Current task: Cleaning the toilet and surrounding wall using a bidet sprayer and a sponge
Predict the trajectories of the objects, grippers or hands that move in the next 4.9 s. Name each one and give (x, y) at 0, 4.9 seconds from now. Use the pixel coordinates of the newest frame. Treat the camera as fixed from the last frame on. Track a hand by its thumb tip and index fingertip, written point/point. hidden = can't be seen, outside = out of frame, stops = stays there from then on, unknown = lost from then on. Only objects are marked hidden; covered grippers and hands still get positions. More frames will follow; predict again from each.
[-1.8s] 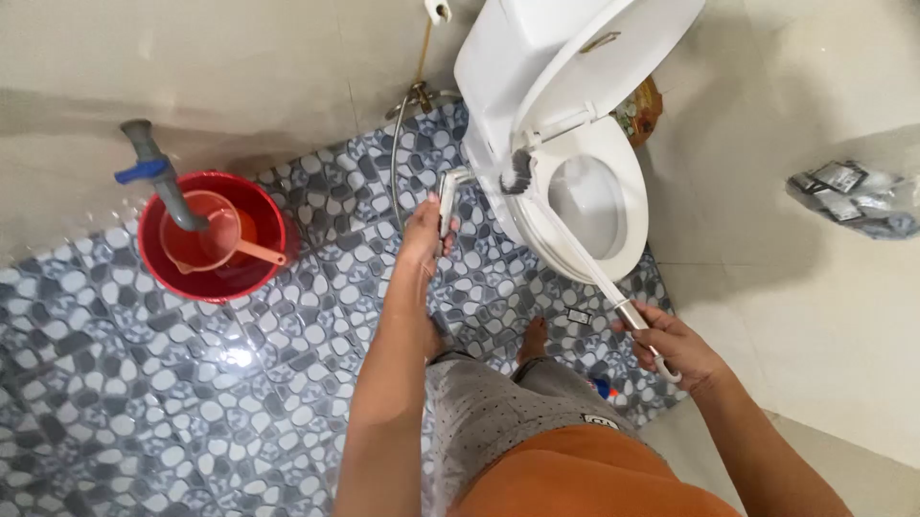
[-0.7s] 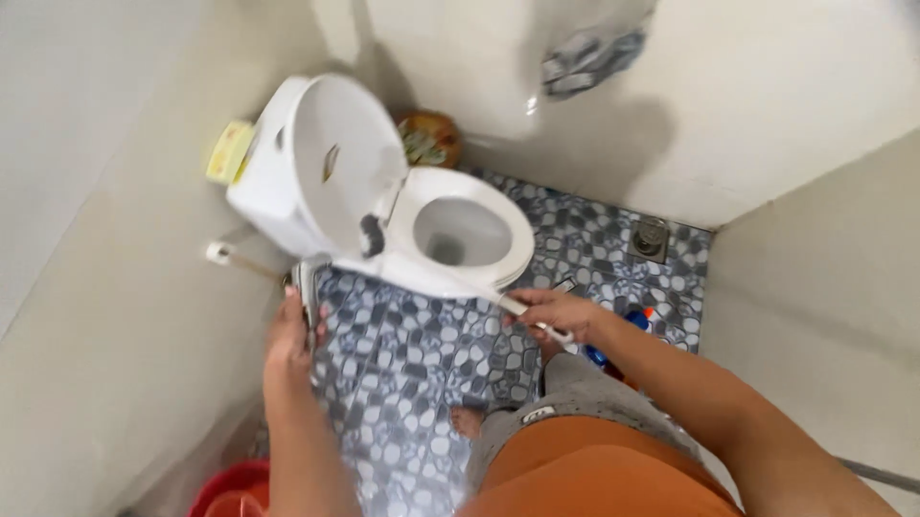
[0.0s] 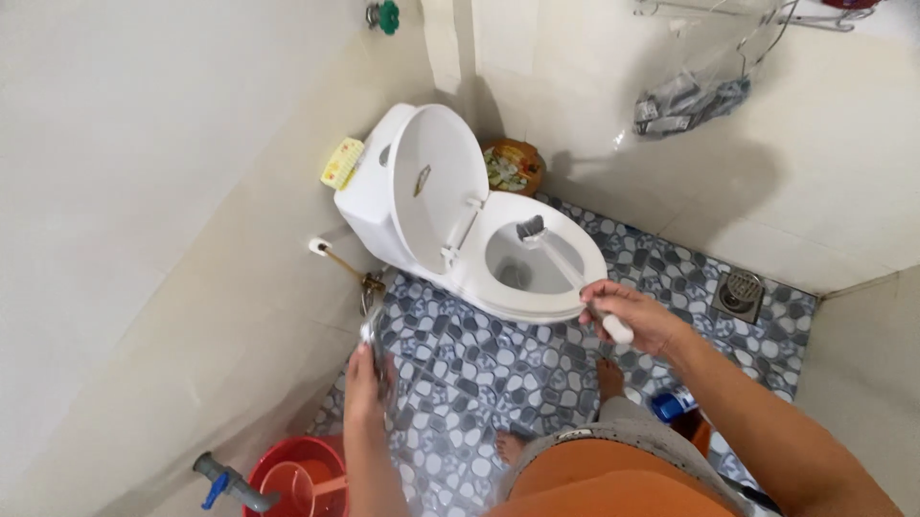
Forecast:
white toilet brush: (575, 280) (454, 130)
right hand: (596, 300)/(584, 299) (450, 134)/(456, 132)

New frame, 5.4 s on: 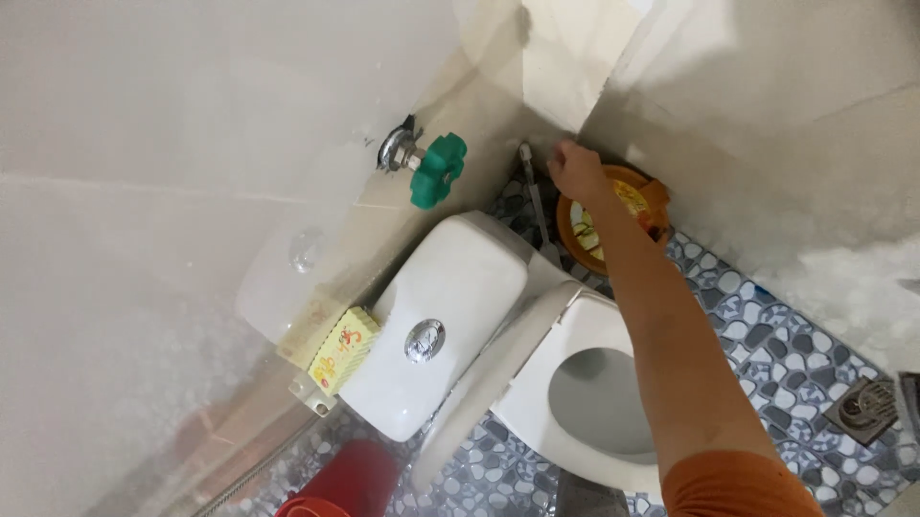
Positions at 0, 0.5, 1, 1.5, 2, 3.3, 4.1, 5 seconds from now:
chrome bidet sprayer: hidden hidden outside outside outside outside outside (489, 463)
white toilet lid: (489, 385) (489, 385) (489, 385) (489, 385) (465, 332) (581, 327) (588, 367) (588, 367)
right hand: (550, 160)/(555, 150) (628, 243)/(626, 234) outside outside (416, 313)/(463, 299) (671, 398)/(672, 418) outside (500, 473)/(485, 471)

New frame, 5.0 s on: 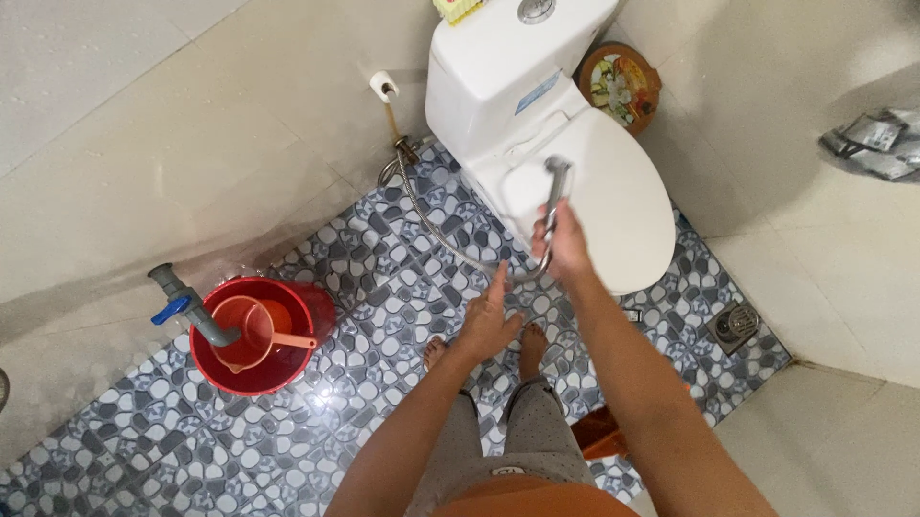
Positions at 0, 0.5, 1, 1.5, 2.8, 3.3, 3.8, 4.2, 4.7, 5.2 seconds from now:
chrome bidet sprayer: (555, 194) (568, 193) (608, 292) (621, 322) (646, 275) (636, 165) (535, 255) (451, 297) (488, 333) (504, 355)
left hand: (520, 314)/(504, 263) (483, 320)/(476, 288) (508, 266)/(514, 265) (559, 246)/(561, 244) (548, 293)/(552, 297) (478, 283)/(486, 279) (453, 302)/(461, 301) (454, 307)/(469, 310) (487, 338)/(501, 343) (511, 365)/(519, 364)
right hand: (566, 199)/(543, 210) (578, 195)/(557, 207) (611, 309)/(587, 304) (628, 344)/(604, 357) (653, 294)/(622, 320) (652, 187)/(611, 190) (535, 271)/(526, 279) (454, 315)/(461, 303) (495, 342)/(497, 331) (509, 378)/(507, 363)

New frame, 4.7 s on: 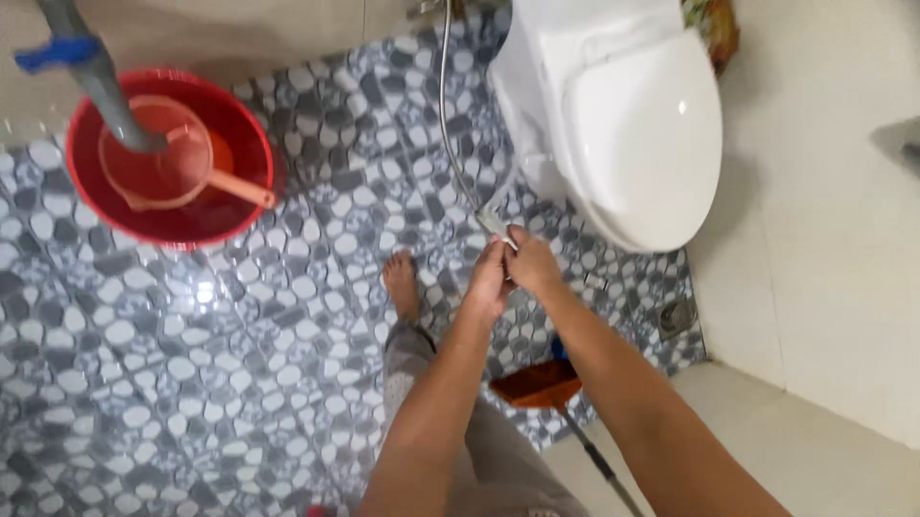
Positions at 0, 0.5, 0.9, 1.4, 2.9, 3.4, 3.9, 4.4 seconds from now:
chrome bidet sprayer: (499, 231) (504, 262) (479, 251) (465, 227) (428, 136) (460, 54) outside outside
left hand: (498, 236)/(510, 246) (506, 277)/(514, 278) (485, 258)/(495, 258) (470, 238)/(468, 234) (450, 167)/(451, 162) (479, 96)/(481, 84) outside outside
right hand: (505, 243)/(507, 233) (506, 288)/(505, 271) (485, 270)/(485, 251) (463, 256)/(461, 233) (446, 166)/(442, 129) (451, 96)/(476, 54) outside outside

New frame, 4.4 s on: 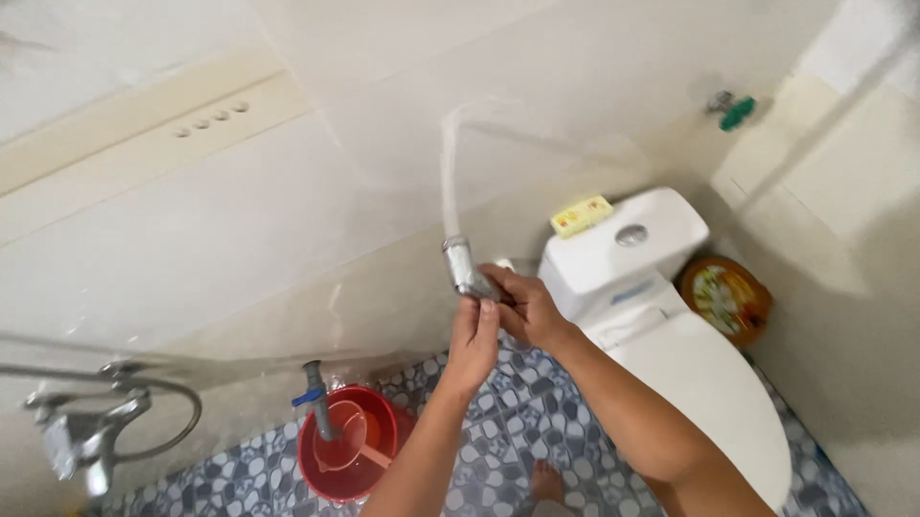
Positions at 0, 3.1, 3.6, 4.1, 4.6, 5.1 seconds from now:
chrome bidet sprayer: (470, 280) (589, 226) (702, 221) (873, 131) (798, 182) (828, 129)
left hand: (478, 303)/(501, 300) (330, 457)/(340, 457) unknown
right hand: (486, 306)/(480, 269) (593, 247)/(576, 228) (707, 253)/(673, 219) (887, 169)/(832, 128) (811, 195)/(768, 179) (817, 174)/(790, 159)

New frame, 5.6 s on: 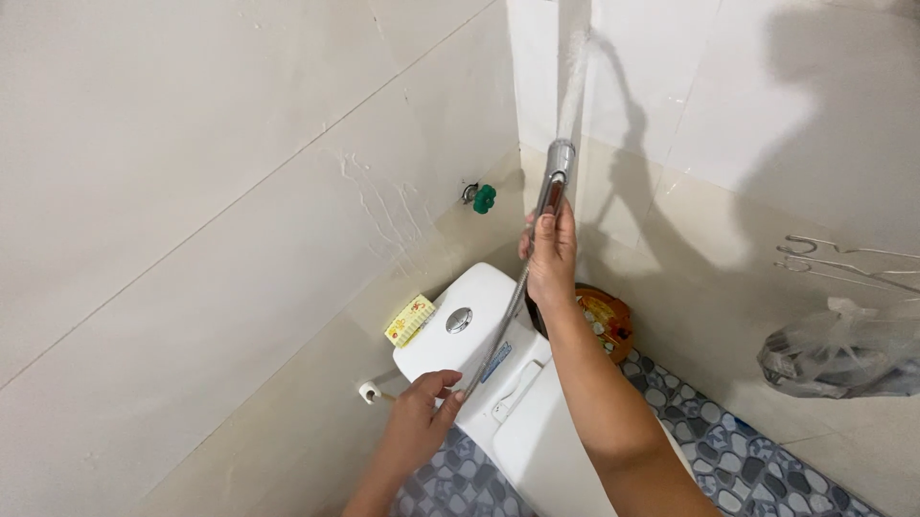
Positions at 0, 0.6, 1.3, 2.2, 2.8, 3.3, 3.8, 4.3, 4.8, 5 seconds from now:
chrome bidet sprayer: (555, 181) (588, 226) (606, 293) (601, 342) (580, 318) (617, 335) (639, 358) (672, 365) (640, 341) (578, 325)
left hand: (459, 393)/(460, 377) (481, 400)/(482, 385) (539, 389)/(538, 373) (603, 380)/(606, 337) (578, 351)/(594, 328) (609, 364)/(624, 325) (659, 398)/(641, 363) (589, 433)/(574, 409) (562, 434)/(556, 409) (531, 423)/(530, 402)
right hand: (547, 216)/(547, 190) (589, 250)/(577, 246) (598, 319)/(598, 296) (588, 380)/(597, 341) (582, 356)/(593, 318) (596, 364)/(623, 334) (614, 386)/(628, 360) (661, 379)/(683, 371) (629, 367)/(647, 343) (584, 351)/(587, 319)

